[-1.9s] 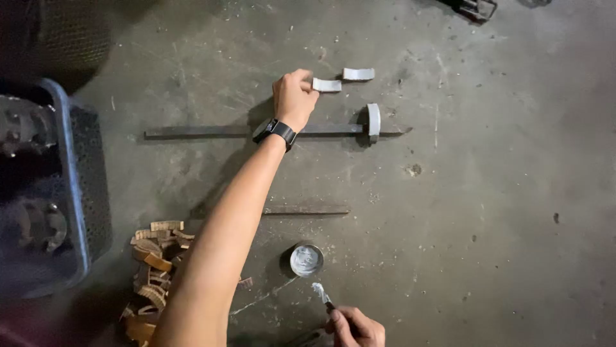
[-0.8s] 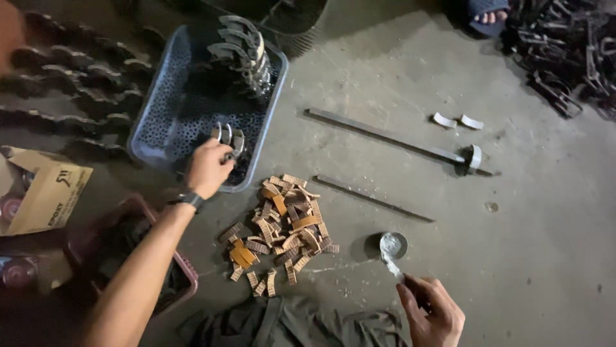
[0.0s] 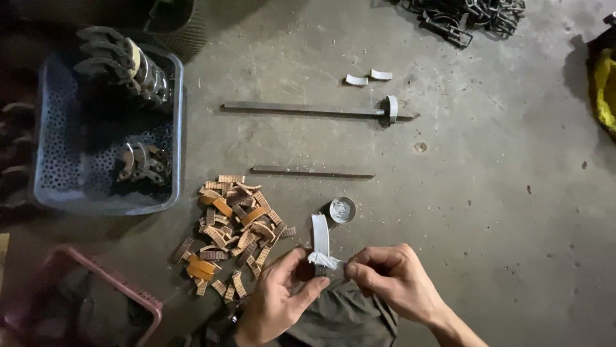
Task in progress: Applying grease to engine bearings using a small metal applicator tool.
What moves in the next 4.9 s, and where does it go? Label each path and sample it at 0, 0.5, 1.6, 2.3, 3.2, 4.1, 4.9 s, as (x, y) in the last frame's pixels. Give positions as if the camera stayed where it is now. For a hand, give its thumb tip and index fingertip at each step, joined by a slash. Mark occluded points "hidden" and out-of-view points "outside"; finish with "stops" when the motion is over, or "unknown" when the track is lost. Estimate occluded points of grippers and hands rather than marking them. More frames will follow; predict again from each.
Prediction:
small metal applicator: (342, 264) (352, 271) (364, 260) (397, 206) (383, 226) (339, 234) (351, 264)
curved metal shoe: (321, 243) (317, 243) (335, 275) (347, 166) (389, 109) stops
curved metal shoe: (129, 159) (129, 159) (129, 159) hidden hidden (129, 158) (310, 242)
left hand: (324, 281)/(318, 263) (320, 278)/(317, 263) (323, 305)/(320, 289) (336, 189)/(329, 185) (334, 155)/(335, 153) (150, 178)/(140, 168) (315, 276)/(310, 251)
right hand: (353, 268)/(355, 280) (364, 276)/(363, 271) (375, 263)/(372, 275) (401, 223)/(398, 215) (389, 239)/(384, 236) (343, 243)/(346, 232) (362, 265)/(359, 271)

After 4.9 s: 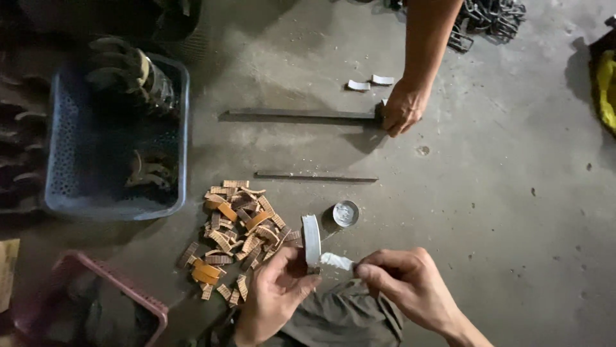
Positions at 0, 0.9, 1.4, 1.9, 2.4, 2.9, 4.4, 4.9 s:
small metal applicator: (351, 266) (366, 268) (364, 263) (370, 261) (380, 265) (421, 219) (372, 216) (370, 225)
curved metal shoe: (311, 243) (332, 250) (329, 246) (341, 255) (353, 280) (355, 136) (384, 113) (384, 113)
left hand: (316, 278)/(312, 253) (330, 286)/(320, 270) (327, 285)/(322, 267) (334, 291)/(323, 272) (334, 309)/(330, 292) (339, 158)/(339, 161) (315, 207)/(311, 205) outside/(261, 344)
right hand: (363, 267)/(360, 273) (369, 276)/(367, 267) (373, 271)/(371, 269) (373, 272)/(373, 269) (382, 269)/(386, 286) (415, 234)/(404, 243) (376, 240)/(376, 228) unknown

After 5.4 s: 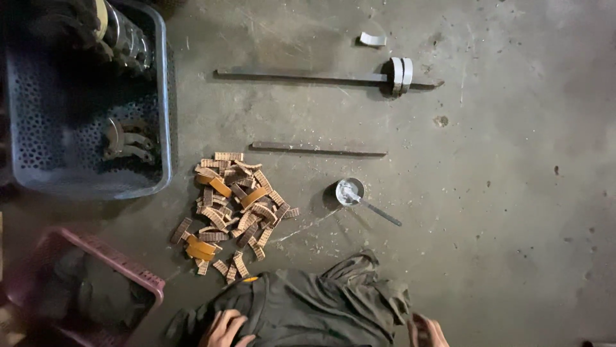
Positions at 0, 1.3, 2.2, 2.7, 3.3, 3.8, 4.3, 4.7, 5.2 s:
dark olive cloth: (308, 307) (300, 311) (296, 285) (306, 300) (297, 307) (291, 308) (299, 305) (302, 310) (289, 311)
left hand: (251, 334)/(244, 317) (208, 318)/(202, 317) (208, 311)/(208, 304) (203, 340)/(209, 323) (210, 330)/(207, 318) (213, 297)/(197, 285) (231, 338)/(222, 337) (228, 314)/(220, 295) (222, 281)/(208, 269)
right hand: (408, 317)/(413, 311) (268, 293)/(271, 284) (373, 296)/(376, 286) unknown

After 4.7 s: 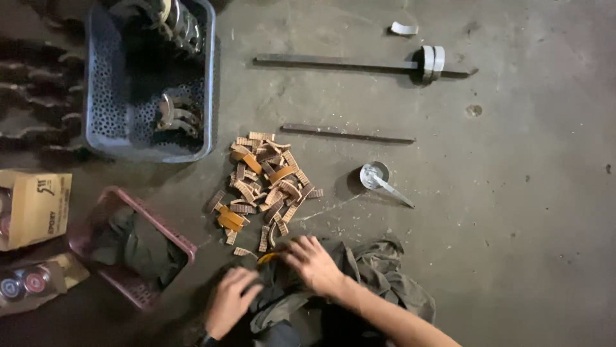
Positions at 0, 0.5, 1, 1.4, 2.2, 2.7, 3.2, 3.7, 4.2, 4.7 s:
small metal applicator: (392, 191) (392, 191) (392, 191) (392, 191) (392, 191) (392, 191) (399, 189) (408, 193) (392, 210) (400, 188)
small round tin of grey paste: (374, 175) (374, 175) (374, 175) (374, 175) (374, 175) (374, 175) (384, 176) (373, 184) (371, 195) (377, 169)
dark olive cloth: (327, 287) (314, 287) (314, 287) (328, 287) (320, 283) (329, 289) (356, 276) stops
left hand: (258, 283)/(252, 265) (254, 256)/(242, 243) (242, 226)/(236, 217) (266, 260)/(253, 247) (251, 314)/(249, 305) (274, 284)/(275, 272) (375, 201)/(373, 156) (362, 203)/(365, 163) (363, 214)/(370, 177) (375, 191)/(368, 144)
right hand: (293, 268)/(284, 252) (285, 231)/(273, 217) (311, 234)/(309, 218) (304, 264)/(294, 252) (322, 313)/(314, 302) (362, 285)/(362, 278) (404, 207)/(409, 190) (419, 209)/(415, 198) (399, 216)/(396, 215) (403, 196)/(405, 193)

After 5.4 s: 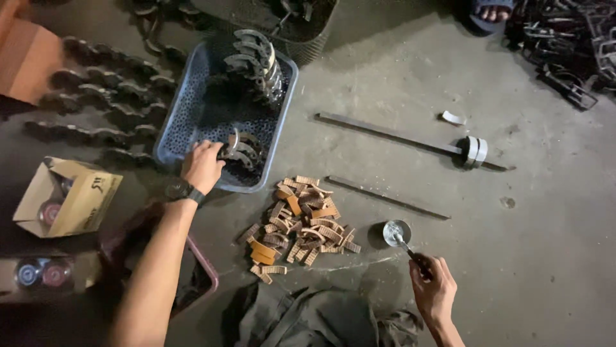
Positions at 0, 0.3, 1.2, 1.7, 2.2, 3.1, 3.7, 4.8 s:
small metal applicator: (412, 254) (420, 257) (431, 300) (430, 302) (433, 307) (457, 288) (421, 318) (408, 280)
curved metal shoe: (232, 144) (241, 138) (416, 268) (412, 267) (428, 281) (430, 300) (464, 145) (482, 154)
left hand: (222, 158)/(219, 143) (232, 151)/(233, 143) (406, 302)/(398, 278) (399, 300)/(394, 281) (410, 313)/(397, 292) (400, 323)/(398, 309) (443, 162)/(441, 157) (335, 245)/(342, 232)
right hand: (412, 262)/(419, 255) (421, 264)/(428, 258) (450, 311)/(441, 316) (449, 320)/(444, 308) (445, 319)/(443, 310) (478, 299)/(464, 307) (430, 326)/(420, 325) (412, 290)/(412, 284)

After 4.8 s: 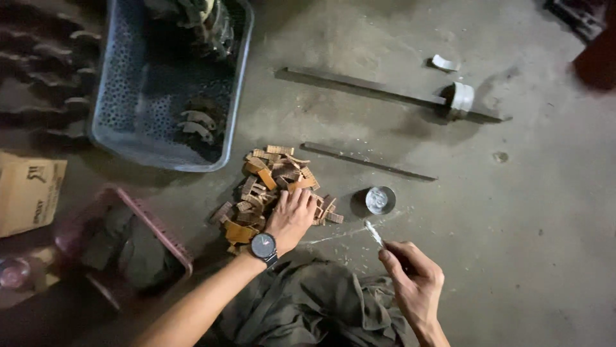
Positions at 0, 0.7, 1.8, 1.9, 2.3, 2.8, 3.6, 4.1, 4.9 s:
small metal applicator: (381, 243) (374, 197) (380, 234) (388, 229) (436, 217) (380, 212) (403, 208) (395, 228) (404, 226)
brown ribbed curved pad: hidden (353, 230) (362, 216) (364, 217) (362, 231) (366, 246) (368, 209) (360, 200) (389, 114)
left hand: (306, 212)/(312, 198) (352, 244)/(342, 208) (353, 237)/(341, 229) (353, 237)/(340, 232) (344, 233)/(348, 213) (354, 231)/(361, 218) (358, 234)/(351, 215) (351, 224)/(340, 212) (378, 122)/(372, 112)
right hand: (384, 254)/(385, 247) (377, 218)/(375, 208) (385, 244)/(386, 242) (392, 238)/(389, 239) (434, 234)/(428, 228) (385, 233)/(383, 222) (414, 226)/(400, 228) (399, 234)/(396, 231) (411, 238)/(403, 238)

